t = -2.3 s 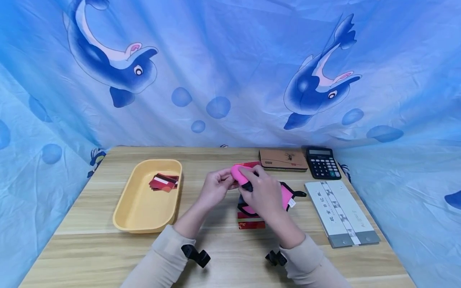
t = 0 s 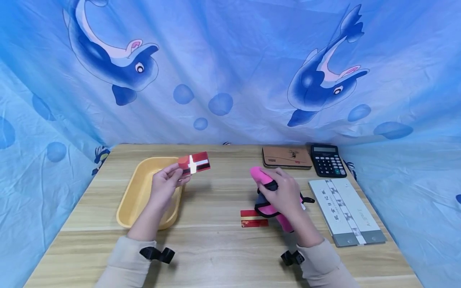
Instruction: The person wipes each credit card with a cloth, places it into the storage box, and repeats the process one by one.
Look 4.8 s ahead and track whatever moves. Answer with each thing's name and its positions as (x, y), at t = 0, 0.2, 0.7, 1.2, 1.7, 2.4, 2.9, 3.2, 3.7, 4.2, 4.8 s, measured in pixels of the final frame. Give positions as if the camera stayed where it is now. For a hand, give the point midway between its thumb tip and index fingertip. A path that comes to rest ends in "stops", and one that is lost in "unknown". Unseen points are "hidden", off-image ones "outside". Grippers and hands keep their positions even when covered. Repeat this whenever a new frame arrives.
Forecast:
red credit card: (194, 163) (182, 163) (163, 166) (167, 179) stops
red credit card: (254, 218) (254, 218) (254, 218) (254, 218) (254, 218) (254, 218) (254, 218) (254, 218) (252, 218) (241, 209) (232, 183)
pink cloth with black trim: (274, 198) (275, 199) (274, 200) (275, 201) (278, 201) (282, 201) (284, 202) (285, 202) (288, 201) (288, 201) (279, 196)
left hand: (177, 168) (163, 168) (145, 172) (148, 178) (158, 169) (208, 175) (233, 197) (242, 211) (242, 214) (233, 210) (219, 185)
right hand: (256, 177) (257, 177) (257, 178) (258, 178) (263, 178) (270, 178) (273, 177) (275, 177) (279, 176) (278, 176) (270, 172)

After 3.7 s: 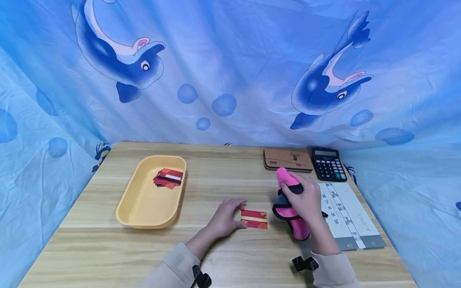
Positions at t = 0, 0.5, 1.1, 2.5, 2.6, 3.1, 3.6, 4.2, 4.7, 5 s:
red credit card: (254, 219) (243, 210) (235, 184) (251, 171) (252, 170) (248, 173) (248, 179) (238, 168) (230, 170) (235, 169)
pink cloth with black trim: (290, 203) (290, 203) (282, 198) (264, 197) (264, 198) (279, 199) (275, 197) (279, 198) (278, 199) (274, 199)
left hand: (243, 215) (234, 211) (222, 185) (237, 176) (237, 176) (232, 175) (236, 179) (222, 171) stops
right hand: (281, 178) (281, 179) (273, 174) (238, 183) (238, 185) (258, 179) (252, 180) (268, 175) (265, 178) (257, 178)

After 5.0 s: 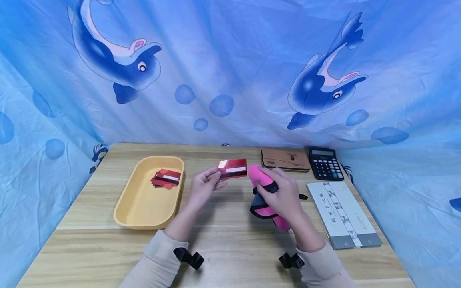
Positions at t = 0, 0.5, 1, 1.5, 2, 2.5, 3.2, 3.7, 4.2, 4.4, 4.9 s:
red credit card: (232, 168) (242, 176) (247, 171) (241, 172) (244, 179) (246, 172) (224, 172) (193, 164) (167, 164) (165, 169) (167, 178)
pink cloth with black trim: (271, 198) (271, 197) (260, 197) (270, 200) (276, 196) (263, 199) (277, 200) stops
left hand: (216, 172) (228, 179) (231, 175) (227, 175) (232, 180) (232, 177) (207, 174) (175, 164) (149, 165) (147, 170) (152, 175)
right hand: (254, 177) (249, 176) (234, 182) (243, 184) (253, 176) (236, 188) (258, 178) (265, 177) (267, 176) stops

